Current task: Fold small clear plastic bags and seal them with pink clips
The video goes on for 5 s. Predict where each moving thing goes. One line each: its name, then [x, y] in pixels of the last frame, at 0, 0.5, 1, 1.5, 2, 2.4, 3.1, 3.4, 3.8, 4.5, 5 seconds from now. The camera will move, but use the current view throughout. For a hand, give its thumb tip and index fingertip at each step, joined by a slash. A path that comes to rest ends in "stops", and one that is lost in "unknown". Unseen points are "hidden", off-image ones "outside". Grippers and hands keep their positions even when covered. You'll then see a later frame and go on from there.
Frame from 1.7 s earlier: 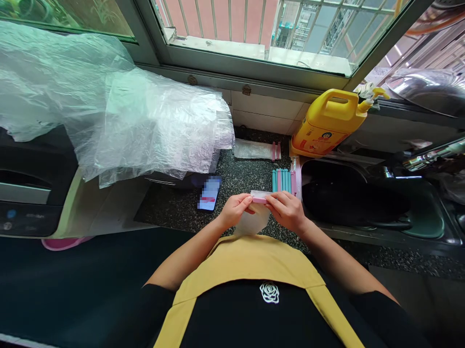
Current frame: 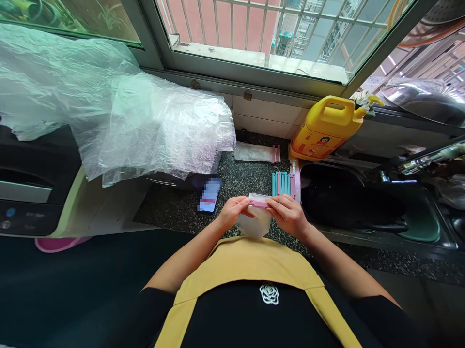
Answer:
folded clear plastic bag: [255, 219] [252, 215] [251, 215] [250, 214] [250, 214] [251, 214] [253, 209] [254, 210] [252, 212] [254, 211] [253, 208]
pink sealing clip: [259, 203] [262, 201] [274, 201] [280, 201] [279, 201] [280, 202] [279, 201] [274, 200] [278, 199] [280, 199] [273, 198]
left hand: [251, 199]/[256, 204] [248, 195]/[252, 201] [245, 194]/[249, 199] [243, 193]/[247, 197] [248, 194]/[249, 200] [249, 194]/[251, 200] [257, 199]/[253, 201] [256, 199]/[253, 198] [255, 199]/[253, 202] [256, 196]/[254, 202] [250, 193]/[249, 193]
right hand: [268, 207]/[262, 203] [278, 204]/[273, 200] [290, 203]/[288, 199] [297, 204]/[297, 199] [285, 203]/[285, 200] [280, 203]/[280, 202] [275, 202]/[275, 200] [272, 203]/[272, 201] [275, 201]/[275, 199] [277, 201]/[277, 200] [270, 200]/[269, 197]

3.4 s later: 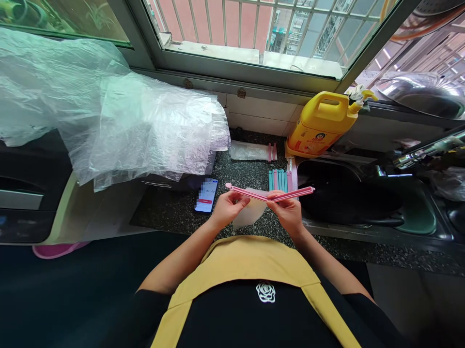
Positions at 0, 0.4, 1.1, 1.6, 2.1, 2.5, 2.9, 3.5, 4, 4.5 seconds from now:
pink sealing clip: [270, 198] [273, 198] [275, 198] [269, 196] [274, 197] [277, 194] [278, 196] [279, 193] [278, 193] [274, 195]
left hand: [252, 199]/[249, 197] [250, 198]/[249, 201] [251, 195]/[250, 201] [246, 192]/[244, 192] [231, 192]/[230, 191] [230, 194]/[230, 189] [249, 197]/[252, 192] [256, 195]/[254, 193] [256, 200]/[255, 199] [253, 191]/[249, 193]
right hand: [267, 201]/[268, 200] [271, 199]/[271, 198] [272, 199]/[272, 198] [265, 199]/[265, 196] [267, 195]/[267, 196] [272, 192]/[273, 193] [272, 192]/[273, 193] [276, 188]/[275, 188] [271, 189]/[272, 190] [267, 194]/[269, 192]

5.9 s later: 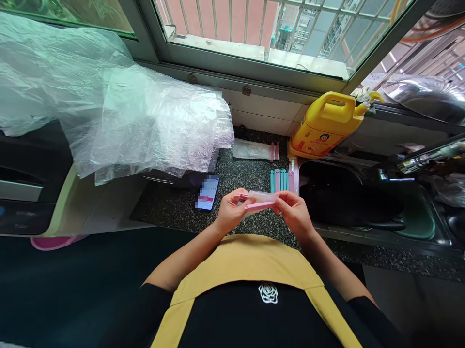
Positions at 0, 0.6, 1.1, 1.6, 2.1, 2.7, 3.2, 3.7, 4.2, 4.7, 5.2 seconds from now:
folded clear plastic bag: [256, 208] [253, 212] [253, 206] [246, 204] [245, 204] [245, 203] [256, 205] [262, 203] [262, 198] [253, 186] [257, 183]
pink sealing clip: [260, 203] [263, 199] [263, 199] [262, 201] [261, 202] [260, 201] [266, 193] [277, 181] [263, 178] [252, 154] [257, 153]
left hand: [258, 199]/[250, 206] [255, 202]/[254, 202] [256, 199]/[253, 200] [262, 203]/[258, 203] [264, 204]/[260, 205] [264, 202]/[260, 206] [263, 214]/[259, 203] [255, 205]/[246, 213] [269, 208]/[267, 196] [263, 186]/[259, 185] [265, 180]/[260, 185]
right hand: [275, 199]/[271, 199] [280, 196]/[279, 198] [278, 201]/[278, 201] [258, 206]/[261, 208] [258, 207]/[261, 211] [258, 205]/[261, 212] [264, 197]/[265, 201] [276, 185]/[273, 185] [264, 182]/[266, 186] [271, 183]/[265, 175] [264, 196]/[264, 202]

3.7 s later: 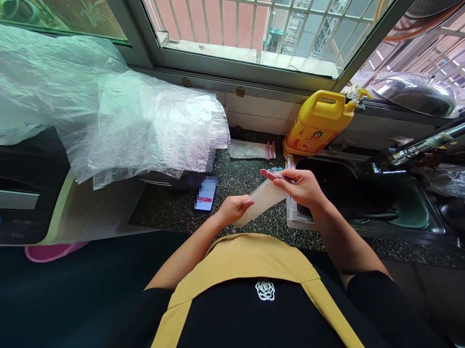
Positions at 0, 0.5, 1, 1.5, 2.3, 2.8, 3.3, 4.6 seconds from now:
folded clear plastic bag: [260, 200] [259, 196] [250, 184] [254, 181] [256, 173] [253, 152] [250, 154] [250, 149]
pink sealing clip: [272, 177] [259, 175] [247, 153] [252, 152] [277, 154] [274, 152] [269, 154] hidden
left hand: [253, 202]/[245, 211] [267, 204]/[264, 193] [260, 183]/[256, 183] [261, 177]/[257, 182] [250, 177]/[246, 178] [244, 146]/[244, 146] [241, 147]/[240, 145] [122, 106]/[124, 111]
right hand: [272, 180]/[269, 181] [260, 178]/[263, 183] [267, 179]/[261, 172] [261, 193]/[262, 200] [276, 161]/[281, 162] [272, 154]/[273, 154] [273, 157]/[272, 156] [201, 104]/[204, 105]

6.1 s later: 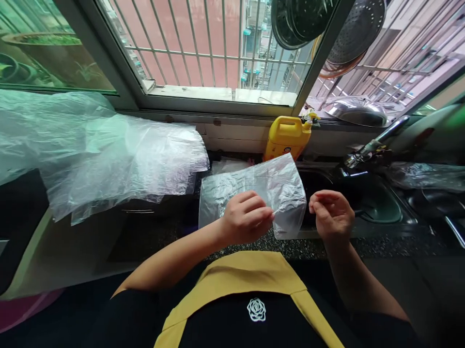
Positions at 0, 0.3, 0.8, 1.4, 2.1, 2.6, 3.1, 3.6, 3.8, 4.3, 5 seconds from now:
clear plastic bag: [253, 195] [273, 208] [244, 211] [249, 214] [242, 199] [239, 198] [250, 195] [261, 202] [257, 200] [261, 198] [255, 183]
left hand: [273, 214]/[274, 218] [268, 212]/[269, 218] [219, 190]/[224, 180] [213, 203]/[217, 197] [226, 173]/[223, 179] [217, 170]/[213, 174] [219, 173]/[217, 170] [258, 172]/[256, 177] [252, 176]/[251, 173] [247, 187]/[244, 193] [254, 175]/[253, 188]
right hand: [312, 202]/[313, 195] [295, 201]/[296, 186] [275, 181]/[278, 187] [264, 192]/[267, 197] [276, 187]/[274, 174] [271, 177]/[273, 182] [275, 177]/[280, 180] [272, 189]/[274, 192] [272, 188]/[274, 192] [275, 178]/[279, 183] [251, 192]/[249, 190]

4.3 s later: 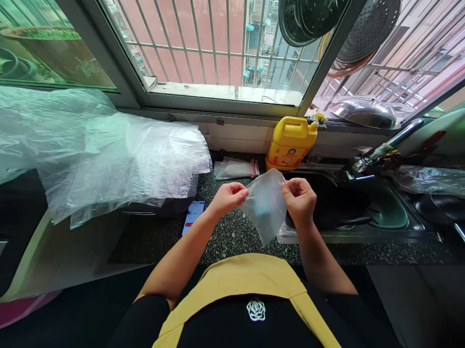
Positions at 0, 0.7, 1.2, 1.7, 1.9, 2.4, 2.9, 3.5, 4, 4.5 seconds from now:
clear plastic bag: [266, 203] [260, 188] [257, 199] [244, 219] [240, 222] [236, 218] [238, 223] [238, 217] [230, 215] [234, 211]
left hand: [252, 192]/[248, 197] [259, 180]/[258, 193] [251, 199]/[252, 204] [241, 203]/[240, 209] [237, 200]/[238, 204] [231, 194]/[235, 196] [245, 197]/[246, 184] [236, 184]/[235, 189] [226, 184]/[225, 187] [226, 181]/[223, 185]
right hand: [281, 183]/[285, 187] [256, 196]/[253, 194] [272, 185]/[260, 184] [259, 198]/[261, 201] [256, 203]/[252, 192] [252, 197]/[257, 197] [246, 195]/[251, 199] [258, 210]/[256, 220] [248, 216]/[250, 223] [256, 208]/[254, 214]

